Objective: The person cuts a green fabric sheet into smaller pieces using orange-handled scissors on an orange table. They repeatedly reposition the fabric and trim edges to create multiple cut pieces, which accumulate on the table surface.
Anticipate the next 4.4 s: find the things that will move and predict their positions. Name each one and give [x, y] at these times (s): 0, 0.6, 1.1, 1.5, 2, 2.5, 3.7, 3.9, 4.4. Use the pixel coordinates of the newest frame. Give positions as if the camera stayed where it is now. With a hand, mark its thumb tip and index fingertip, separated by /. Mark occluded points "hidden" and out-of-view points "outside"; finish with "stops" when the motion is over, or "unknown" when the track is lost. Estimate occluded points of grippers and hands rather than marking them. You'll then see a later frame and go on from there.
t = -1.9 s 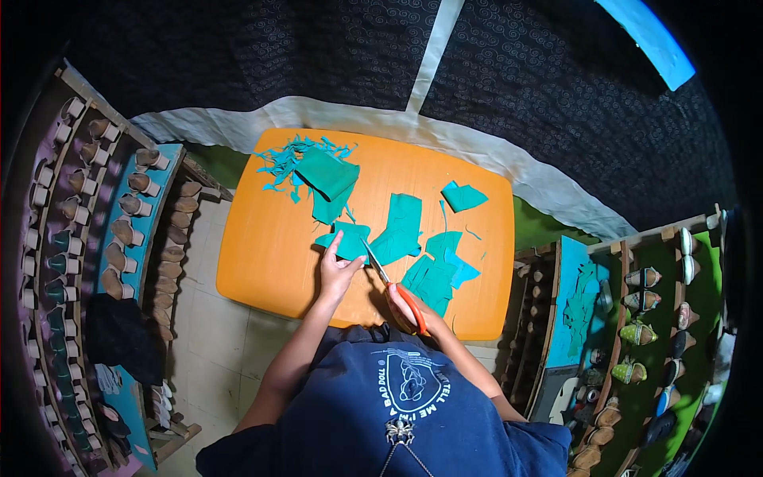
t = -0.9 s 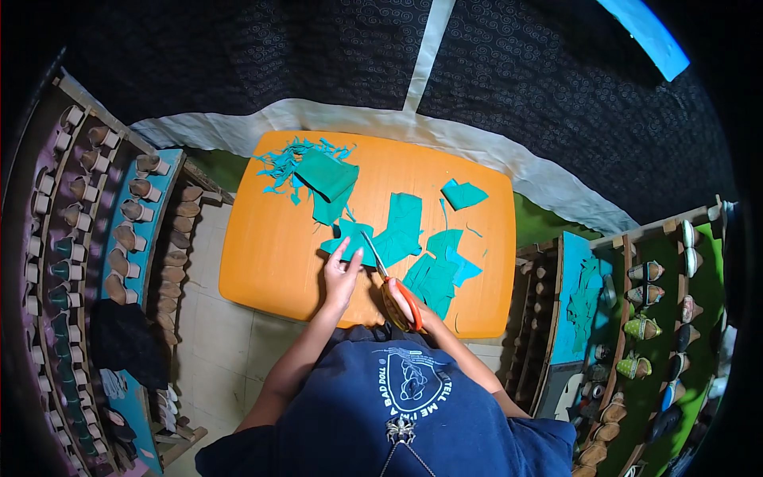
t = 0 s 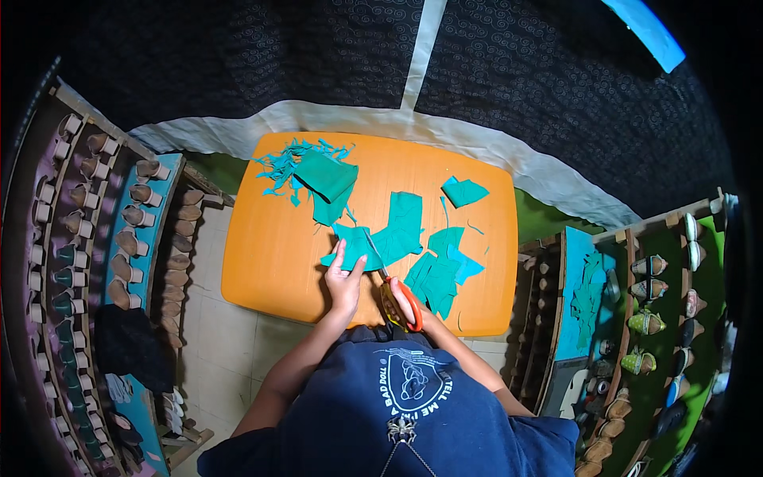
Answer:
orange-handled scissors: [387, 280] [385, 274] [401, 269] [456, 277] [433, 297] [433, 311] [419, 303] [417, 302] [411, 300]
left hand: [364, 259]/[342, 240] [369, 262]/[348, 248] [381, 269]/[362, 249] [426, 285]/[421, 250] [375, 260]/[376, 248] [380, 262]/[382, 234] [372, 275]/[384, 236] stops
right hand: [393, 277]/[383, 298] [388, 271]/[373, 284] [412, 262]/[395, 286] [461, 276]/[446, 291] [437, 299]/[428, 313] [434, 312]/[429, 328] [423, 302]/[416, 312] [423, 301]/[415, 315] [415, 303]/[412, 311]

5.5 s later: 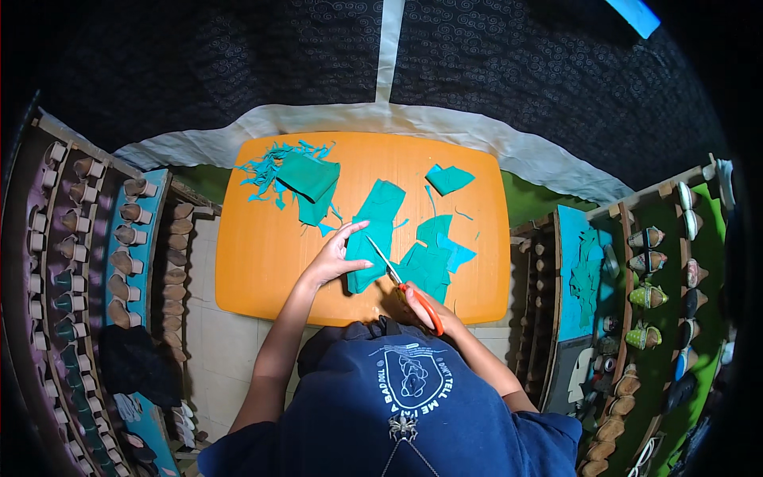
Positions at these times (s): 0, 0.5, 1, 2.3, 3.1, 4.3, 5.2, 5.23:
orange-handled scissors: [402, 287] [401, 287] [404, 287] [400, 286] [400, 291] [429, 270] [433, 290] [432, 292]
green fabric piece: [373, 236] [374, 238] [374, 240] [374, 249] [379, 248] [406, 252] [357, 225] [354, 227]
left hand: [370, 267]/[367, 223] [374, 271]/[372, 227] [370, 264]/[372, 227] [368, 270]/[373, 231] [366, 273]/[376, 232] [405, 268]/[405, 217] [353, 230]/[342, 203] [346, 235]/[334, 208]
right hand: [405, 290]/[403, 300] [406, 291]/[402, 300] [408, 292]/[403, 299] [414, 290]/[394, 294] [411, 298]/[399, 302] [448, 284]/[425, 284] [440, 298]/[433, 305] [438, 299]/[432, 307]

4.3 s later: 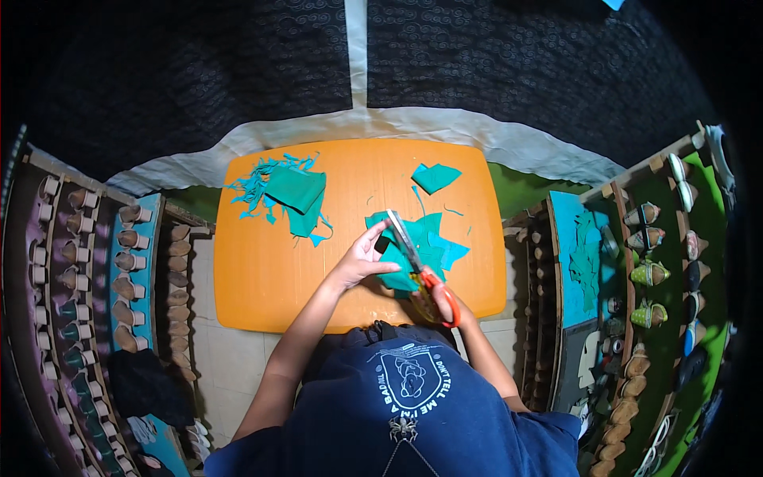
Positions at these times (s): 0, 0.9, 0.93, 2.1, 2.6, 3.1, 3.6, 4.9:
orange-handled scissors: [421, 271] [428, 289] [427, 292] [374, 288] [372, 286] [371, 286] [375, 287] [379, 291]
green fabric piece: [397, 254] [346, 232] [345, 234] [336, 251] [337, 253] [339, 253] [336, 255] [331, 257]
left hand: [397, 270]/[393, 219] [343, 237]/[330, 212] [337, 243]/[324, 218] [325, 279]/[314, 260] [325, 279]/[313, 257] [329, 275]/[316, 252] [330, 276]/[318, 246] [333, 262]/[330, 229]
right hand: [440, 283]/[419, 284] [435, 297]/[429, 304] [433, 298]/[429, 306] [374, 280]/[391, 304] [374, 277]/[385, 302] [375, 282]/[380, 298] [381, 289]/[386, 298] [384, 297]/[387, 299]

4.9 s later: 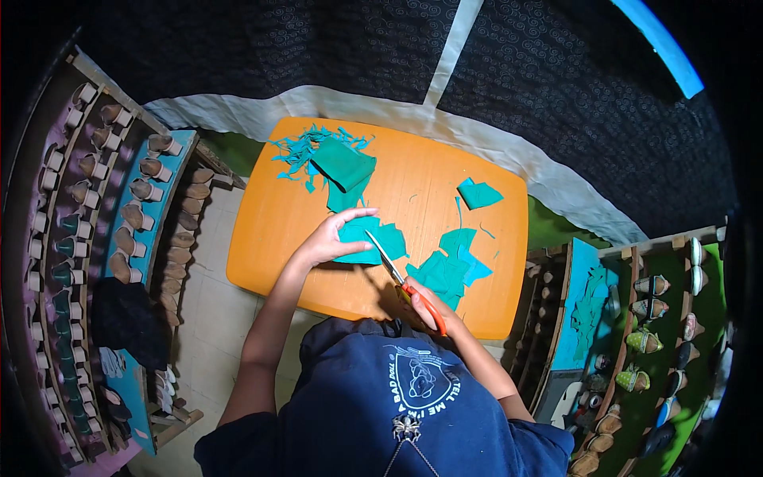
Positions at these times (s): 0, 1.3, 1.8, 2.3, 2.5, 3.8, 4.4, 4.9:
orange-handled scissors: [404, 286] [398, 283] [395, 276] [397, 278] [398, 275] [399, 276] [429, 271] [463, 292]
green fabric piece: [367, 241] [365, 237] [365, 235] [366, 236] [369, 238] [376, 246] [390, 250] [373, 235]
left hand: [369, 246]/[373, 212] [356, 242]/[357, 217] [359, 242]/[359, 215] [361, 242]/[362, 215] [363, 243]/[366, 216] [378, 257]/[374, 228] [398, 264]/[396, 238] [408, 260]/[405, 233]
right hand: [410, 294]/[408, 297] [409, 291]/[396, 296] [409, 284]/[392, 293] [409, 285]/[394, 291] [416, 282]/[387, 283] [413, 279]/[390, 284] [440, 278]/[420, 281] [465, 299]/[451, 303]

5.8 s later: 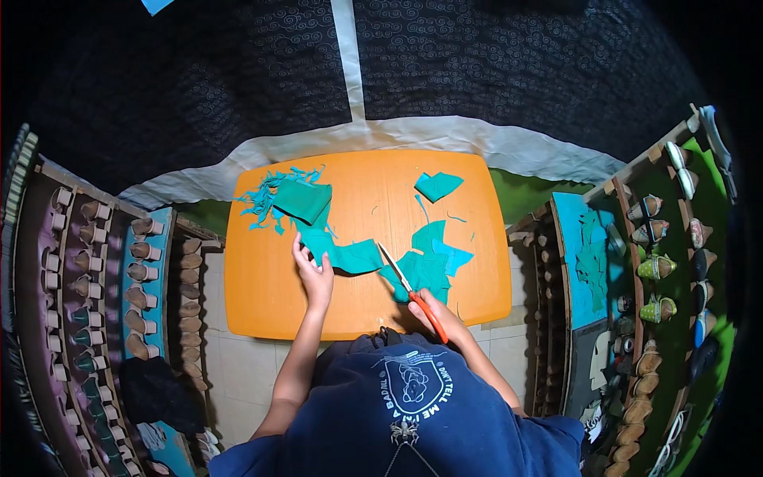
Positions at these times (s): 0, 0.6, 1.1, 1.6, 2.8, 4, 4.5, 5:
green fabric piece: [343, 254] [337, 253] [340, 255] [324, 243] [347, 253] [353, 254] [359, 258] [367, 261]
left hand: [326, 255]/[305, 235] [324, 260]/[305, 250] [333, 262]/[318, 257] [323, 250]/[309, 238] [350, 272]/[349, 221] [354, 279]/[365, 224] [361, 281]/[369, 228] [368, 284]/[373, 231]
right hand: [408, 306]/[417, 307] [403, 310]/[413, 306] [402, 311]/[411, 307] [402, 313]/[417, 298] [410, 314]/[414, 305] [410, 322]/[417, 317] stops

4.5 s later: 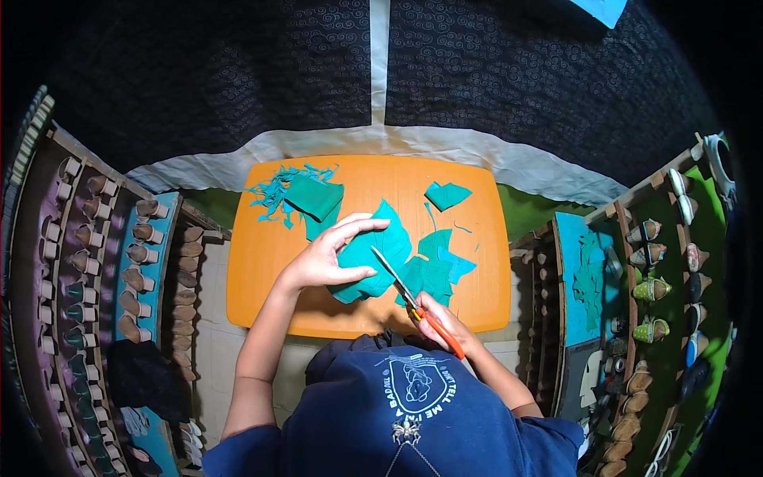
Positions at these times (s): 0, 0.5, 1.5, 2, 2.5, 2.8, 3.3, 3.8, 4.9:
green fabric piece: [374, 254] [381, 258] [385, 257] [381, 258] [385, 269] [387, 260] [392, 269] [393, 272] [409, 287]
left hand: [374, 277]/[386, 226] [381, 281]/[389, 229] [379, 276]/[381, 225] [381, 280]/[377, 217] [389, 288]/[384, 221] [380, 281]/[379, 226] [379, 290]/[380, 227] [380, 291]/[388, 242] [395, 309]/[408, 254]

